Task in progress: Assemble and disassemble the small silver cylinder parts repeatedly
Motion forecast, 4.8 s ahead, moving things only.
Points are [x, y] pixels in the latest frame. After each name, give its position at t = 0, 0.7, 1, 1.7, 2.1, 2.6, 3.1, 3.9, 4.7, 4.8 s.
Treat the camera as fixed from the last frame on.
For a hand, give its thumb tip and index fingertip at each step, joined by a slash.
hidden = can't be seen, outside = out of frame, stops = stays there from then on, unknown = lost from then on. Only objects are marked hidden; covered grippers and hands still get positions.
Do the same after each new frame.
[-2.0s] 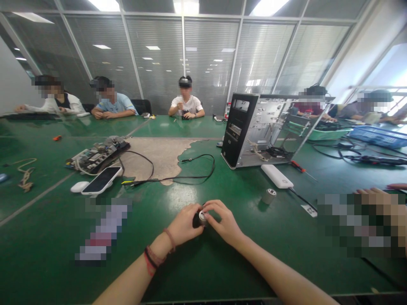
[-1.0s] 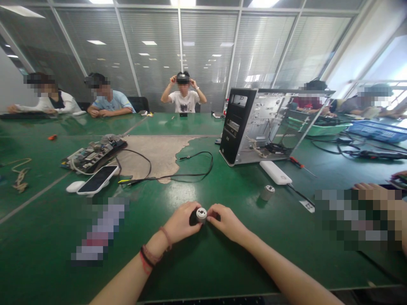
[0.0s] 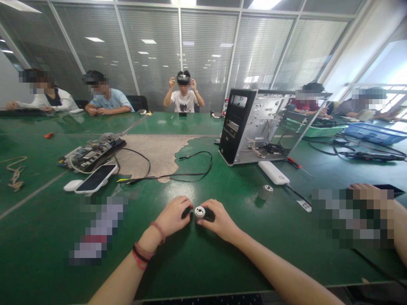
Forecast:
small silver cylinder: [200, 213] [259, 190] [276, 209] stops
small silver cylinder: [266, 192] [266, 192] [266, 192] [266, 192] [266, 192] [266, 192] [266, 192] [266, 192] [215, 205] [208, 208]
tiny metal screw: [208, 220] [208, 220] [208, 220] [208, 220] [207, 219] [262, 186] [279, 200] hidden hidden hidden
left hand: [188, 214]/[194, 212] [189, 214]/[194, 214] [191, 215]/[195, 215] [191, 214]/[196, 214] [192, 210]/[195, 211] [192, 209]/[194, 210] [192, 208]/[195, 210] [191, 210]/[194, 212] [201, 220]/[200, 210] [203, 222]/[201, 211]
right hand: [198, 223]/[200, 210] [255, 196]/[259, 188] [273, 209]/[278, 205] [248, 205]/[246, 198] [210, 224]/[207, 219] [264, 192]/[263, 190] [282, 202]/[281, 202] [270, 196]/[273, 187] [217, 208]/[212, 199] [209, 214]/[203, 204]

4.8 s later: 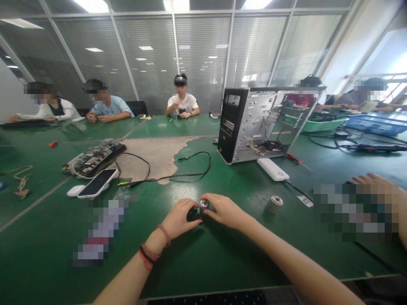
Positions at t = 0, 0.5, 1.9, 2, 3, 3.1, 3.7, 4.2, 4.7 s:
small silver cylinder: [204, 206] [202, 213] [203, 217] [203, 217] [200, 217] [200, 217] [199, 215] stops
tiny metal screw: hidden hidden hidden hidden hidden hidden hidden [200, 210] [208, 202]
left hand: [201, 221]/[199, 210] [203, 224]/[202, 211] [200, 224]/[206, 215] [200, 224]/[206, 215] [202, 222]/[202, 217] [200, 222]/[202, 217] [200, 222]/[202, 216] [200, 222]/[202, 216] [199, 221]/[203, 213]
right hand: [207, 212]/[201, 202] [204, 221]/[202, 207] [207, 227]/[203, 212] [206, 227]/[203, 211] [214, 210]/[206, 206] [215, 210]/[205, 207] [204, 214]/[199, 212] [202, 212]/[201, 212] [211, 205]/[210, 205]

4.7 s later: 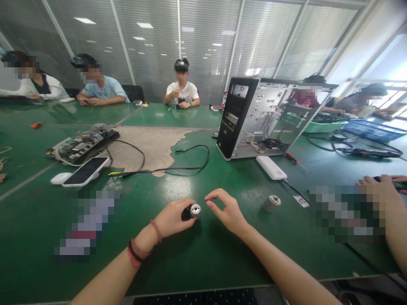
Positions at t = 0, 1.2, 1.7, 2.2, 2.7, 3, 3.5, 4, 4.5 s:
small silver cylinder: [195, 211] [194, 212] [195, 211] [245, 177] [261, 187] stops
tiny metal screw: [205, 200] hidden hidden [202, 218] [202, 218] [202, 218] [201, 217] [258, 171] [266, 180]
left hand: [194, 219]/[199, 210] [179, 203]/[182, 202] [182, 203]/[185, 202] stops
right hand: [208, 203]/[207, 202] [201, 217]/[197, 204] [194, 219]/[191, 205] [242, 180]/[244, 174] [263, 185]/[263, 182] [261, 182]/[263, 176] [202, 223]/[201, 219] [258, 176]/[256, 174] [269, 181]/[267, 181]

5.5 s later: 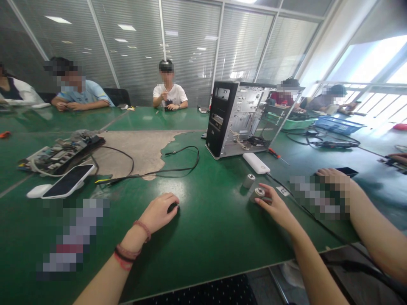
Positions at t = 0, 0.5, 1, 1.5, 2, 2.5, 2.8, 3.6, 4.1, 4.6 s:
small silver cylinder: [258, 195] [215, 202] [187, 206] [188, 205] [190, 206] [191, 204] [195, 203] [191, 202] [189, 207] [189, 210]
left hand: [177, 206]/[179, 206] [178, 208]/[181, 207] [185, 214]/[188, 204] [187, 213]/[189, 203] [192, 212]/[190, 209] [184, 197]/[184, 204] [184, 196]/[184, 203] [192, 213]/[191, 204] [189, 214]/[191, 205] [188, 217]/[191, 209]
right hand: [257, 199]/[259, 186] [218, 206]/[216, 189] [190, 215]/[188, 202] [192, 215]/[185, 208] [192, 209]/[192, 195] [195, 197]/[192, 197] [196, 196]/[191, 199] [193, 210]/[191, 198] [191, 215]/[190, 198] [194, 212]/[190, 206]

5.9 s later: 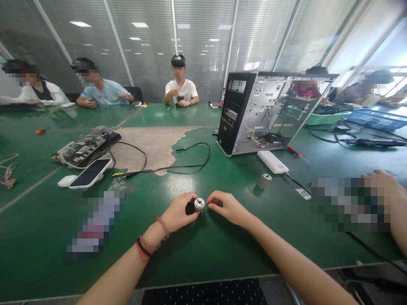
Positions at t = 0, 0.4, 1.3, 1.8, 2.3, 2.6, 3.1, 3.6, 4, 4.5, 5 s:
small silver cylinder: [200, 205] [199, 205] [195, 212] [259, 190] [270, 195] stops
tiny metal screw: [207, 204] [207, 211] [207, 211] [207, 211] [207, 211] [207, 211] [207, 214] [244, 192] [272, 189] [272, 190] hidden
left hand: [199, 213]/[201, 205] [199, 214]/[201, 204] [188, 203]/[191, 204] stops
right hand: [210, 206]/[208, 206] [211, 214]/[206, 207] [196, 220]/[192, 206] [257, 195]/[259, 185] [270, 198]/[272, 189] [260, 197]/[262, 185] [210, 216]/[207, 216] [248, 196]/[245, 194] [276, 193]/[274, 189] [276, 192]/[273, 190] [281, 187]/[278, 182]

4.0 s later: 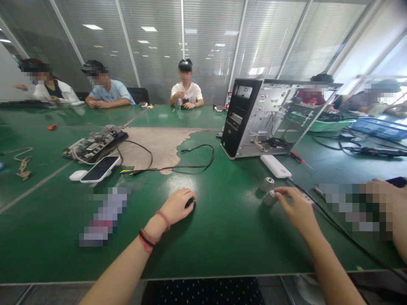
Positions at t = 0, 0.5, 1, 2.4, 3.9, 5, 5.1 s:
small silver cylinder: [267, 184] [267, 184] [267, 184] [208, 193] [209, 198] [207, 200] [206, 202]
right hand: [278, 195]/[276, 192] [279, 194]/[276, 192] [284, 190]/[280, 185] [208, 197]/[207, 189] [211, 191]/[206, 196] [211, 193]/[209, 194] [210, 195]/[209, 194]

